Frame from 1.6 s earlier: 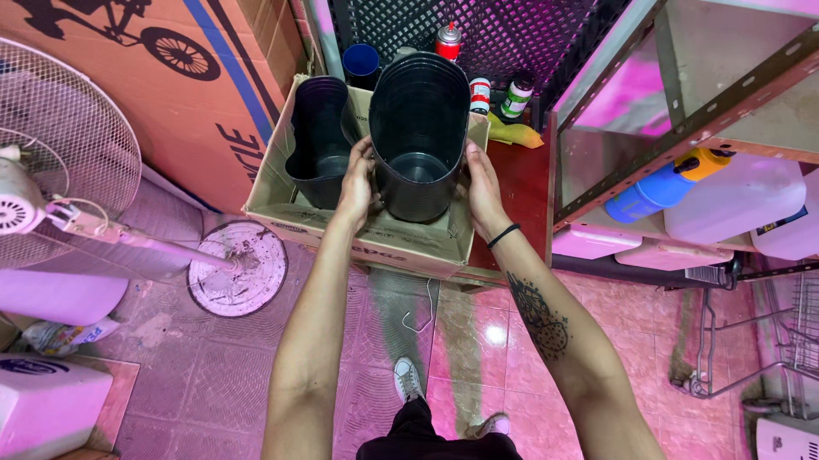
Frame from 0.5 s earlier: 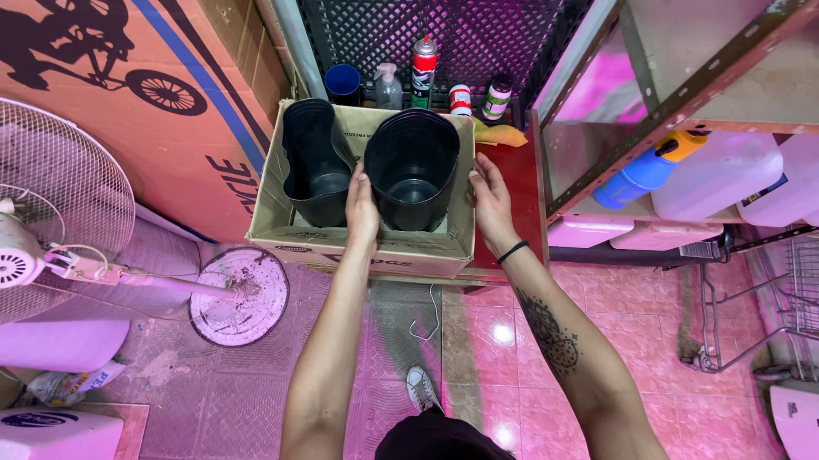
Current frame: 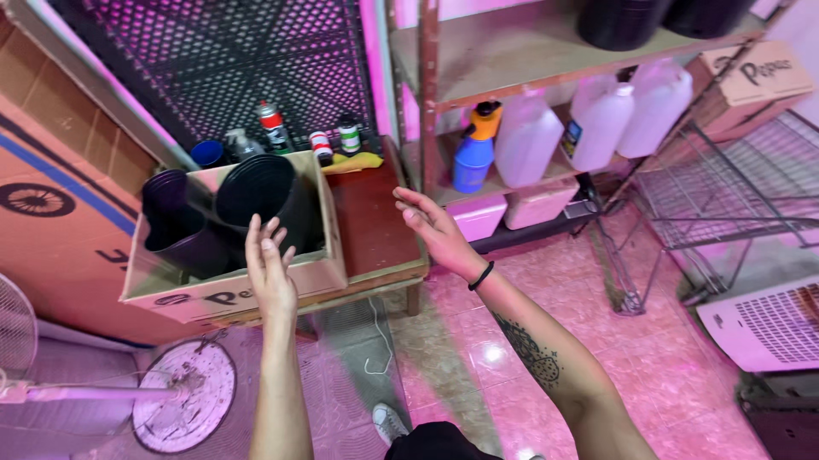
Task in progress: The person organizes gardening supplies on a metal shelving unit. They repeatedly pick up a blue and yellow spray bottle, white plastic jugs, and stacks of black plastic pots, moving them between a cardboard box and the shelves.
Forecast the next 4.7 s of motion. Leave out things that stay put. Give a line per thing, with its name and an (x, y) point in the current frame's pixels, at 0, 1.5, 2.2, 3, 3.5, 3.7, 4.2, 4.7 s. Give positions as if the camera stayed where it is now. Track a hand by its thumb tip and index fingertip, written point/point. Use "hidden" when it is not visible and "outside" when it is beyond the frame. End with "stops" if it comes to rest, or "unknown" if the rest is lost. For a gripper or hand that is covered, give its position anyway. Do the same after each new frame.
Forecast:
tall dented stack of black plastic pots: (621, 22) (621, 22) outside (646, 44) (597, 178) (560, 209) (385, 304) (212, 280)
left hand: (264, 243)/(253, 217) (619, 77)/(602, 52) outside (598, 87)/(570, 64) (553, 228)/(525, 201) (524, 266)/(492, 239) (372, 375)/(327, 361) (196, 339)/(160, 329)
right hand: (406, 212)/(397, 189) (750, 76)/(731, 65) outside (670, 80)/(672, 52) (616, 196)/(607, 166) (579, 220)/(565, 190) (422, 285)/(401, 253) (266, 270)/(259, 242)

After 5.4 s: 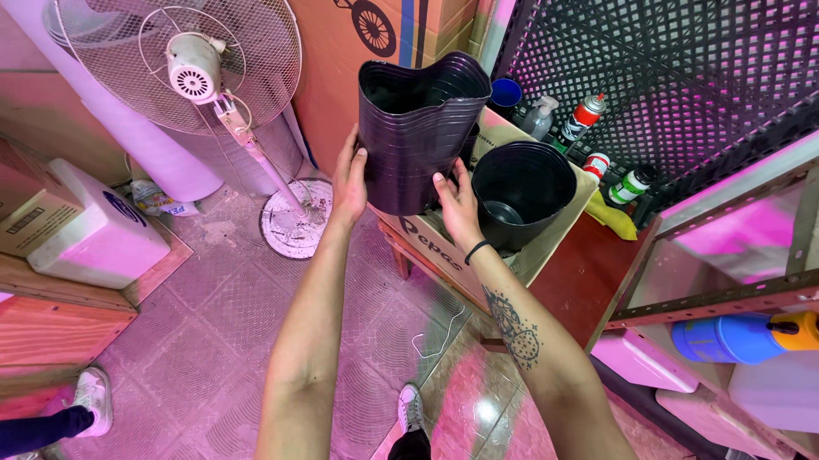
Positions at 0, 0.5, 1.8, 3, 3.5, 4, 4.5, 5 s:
tall dented stack of black plastic pots: (413, 134) (415, 136) (419, 150) stops
left hand: (361, 151)/(356, 125) (355, 156)/(348, 128) outside outside outside outside outside outside
right hand: (435, 173)/(457, 158) (440, 186)/(461, 168) outside outside outside outside outside outside

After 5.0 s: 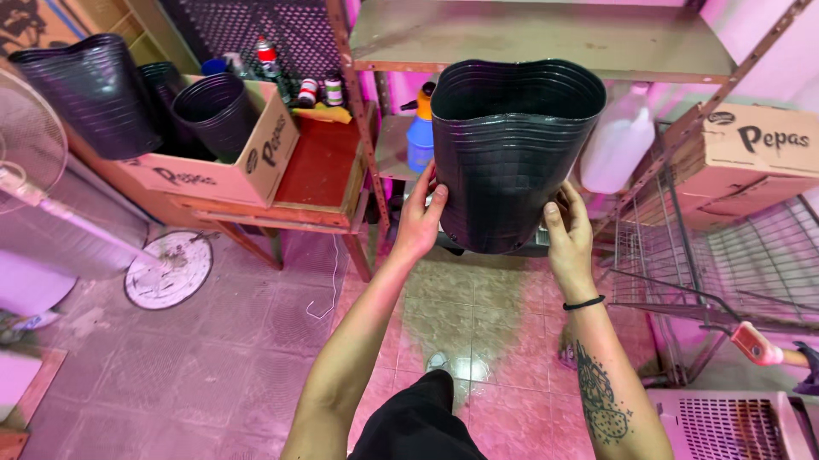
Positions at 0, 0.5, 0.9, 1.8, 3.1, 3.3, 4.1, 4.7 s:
tall oval stack of black plastic pots: (509, 153) (349, 160) (239, 159) (205, 110) (179, 112) stops
left hand: (443, 186)/(435, 159) (285, 203)/(277, 180) (181, 194)/(178, 177) (156, 124)/(157, 116) (234, 241)/(234, 217) (282, 255)/(284, 232) (393, 235)/(393, 226) (405, 169)/(401, 166)
right hand: (549, 204)/(562, 176) (395, 203)/(410, 173) (287, 188)/(302, 159) (226, 133)/(252, 123) (353, 230)/(357, 204) (401, 253)/(404, 228) (484, 252)/(484, 243) (455, 176)/(459, 176)

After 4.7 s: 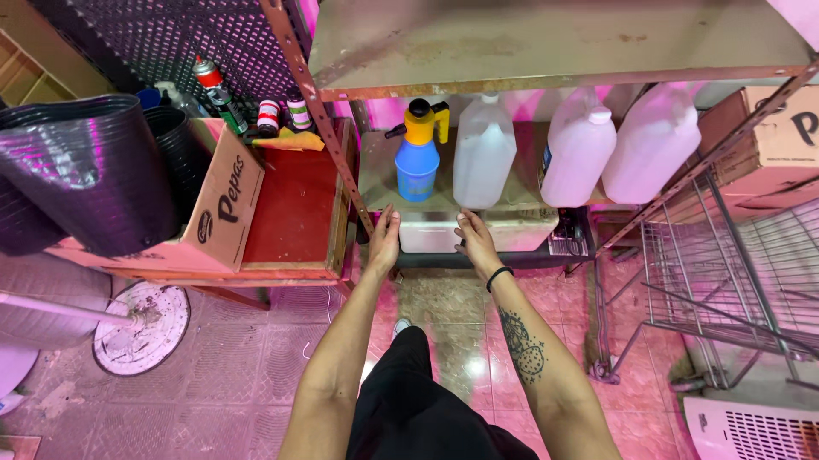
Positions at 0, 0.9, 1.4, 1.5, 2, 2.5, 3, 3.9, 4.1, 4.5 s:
blue and yellow spray bottle: (417, 153) (425, 163) (390, 232) (373, 248) (301, 277) (283, 216) (276, 158) (274, 136) stops
left hand: (397, 211)/(391, 203) (414, 172)/(405, 162) (377, 251)/(365, 235) (360, 268)/(348, 252) (295, 295)/(283, 283) (280, 236)/(272, 230) (276, 184)/(264, 173) (275, 174)/(260, 164) (279, 193)/(265, 180) (310, 286)/(308, 263)
right hand: (459, 213)/(462, 208) (434, 163)/(446, 157) (401, 248)/(417, 223) (388, 268)/(403, 240) (313, 288)/(325, 263) (289, 222)/(304, 205) (285, 166)/(301, 154) (289, 165)/(304, 150) (294, 184)/(304, 173) (382, 271)/(379, 256)

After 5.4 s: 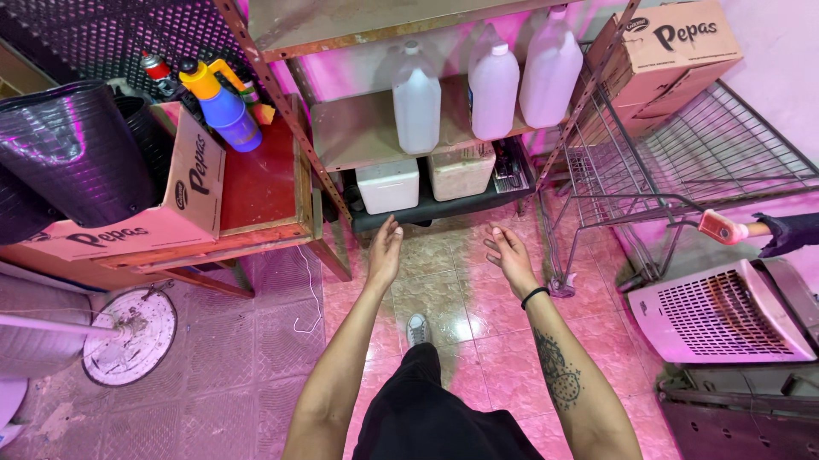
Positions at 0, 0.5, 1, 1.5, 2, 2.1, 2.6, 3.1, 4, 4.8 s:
translucent white plastic jug: (416, 102) (416, 102) (416, 102) (421, 103) (419, 144) (412, 159) (343, 202) (275, 176) (266, 97) (268, 111)
left hand: (398, 229)/(392, 213) (411, 162)/(404, 153) (402, 105)/(394, 101) (399, 103)/(396, 103) (398, 171)/(388, 154) (389, 189)/(381, 170) (322, 237)/(312, 218) (256, 205)/(247, 191) (256, 125)/(253, 116) (253, 182)/(247, 169)
right hand: (495, 228)/(490, 221) (484, 159)/(481, 158) (454, 99)/(457, 100) (447, 96)/(449, 102) (451, 155)/(453, 147) (445, 174)/(447, 161) (380, 218)/(382, 198) (312, 190)/(317, 176) (281, 123)/(303, 109) (311, 186)/(313, 175)

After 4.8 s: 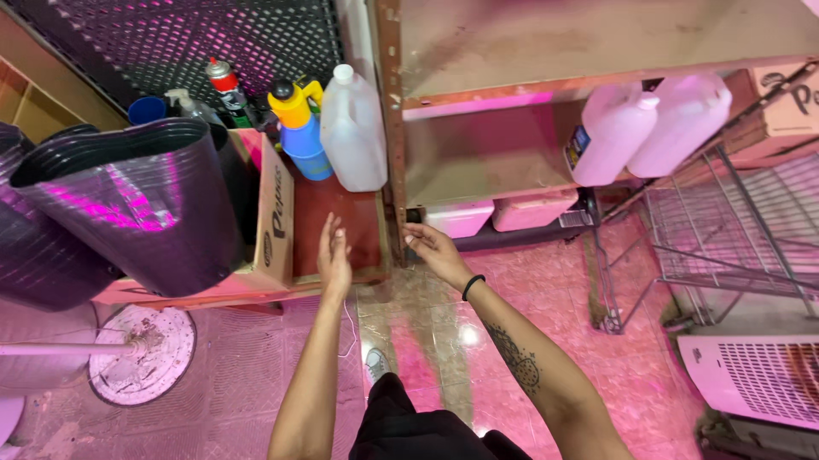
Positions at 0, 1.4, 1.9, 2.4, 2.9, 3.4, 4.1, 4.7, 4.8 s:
white plastic jug with dark label: (613, 135) (613, 135) (613, 135) (607, 135) (621, 155) (610, 236) (408, 278) (321, 229) (317, 217)
left hand: (341, 231)/(330, 212) (583, 259)/(570, 238) (588, 164)/(568, 152) (588, 134)/(567, 127) (593, 163)/(572, 152) (573, 253)/(552, 230) (387, 307)/(366, 284) (316, 258)/(291, 242) (311, 244)/(290, 232)
right hand: (405, 238)/(403, 222) (681, 279)/(674, 264) (646, 161)/(641, 155) (631, 127)/(625, 123) (651, 161)/(647, 149) (648, 253)/(642, 230) (441, 290)/(440, 259) (349, 241)/(358, 225) (343, 229)/(354, 215)

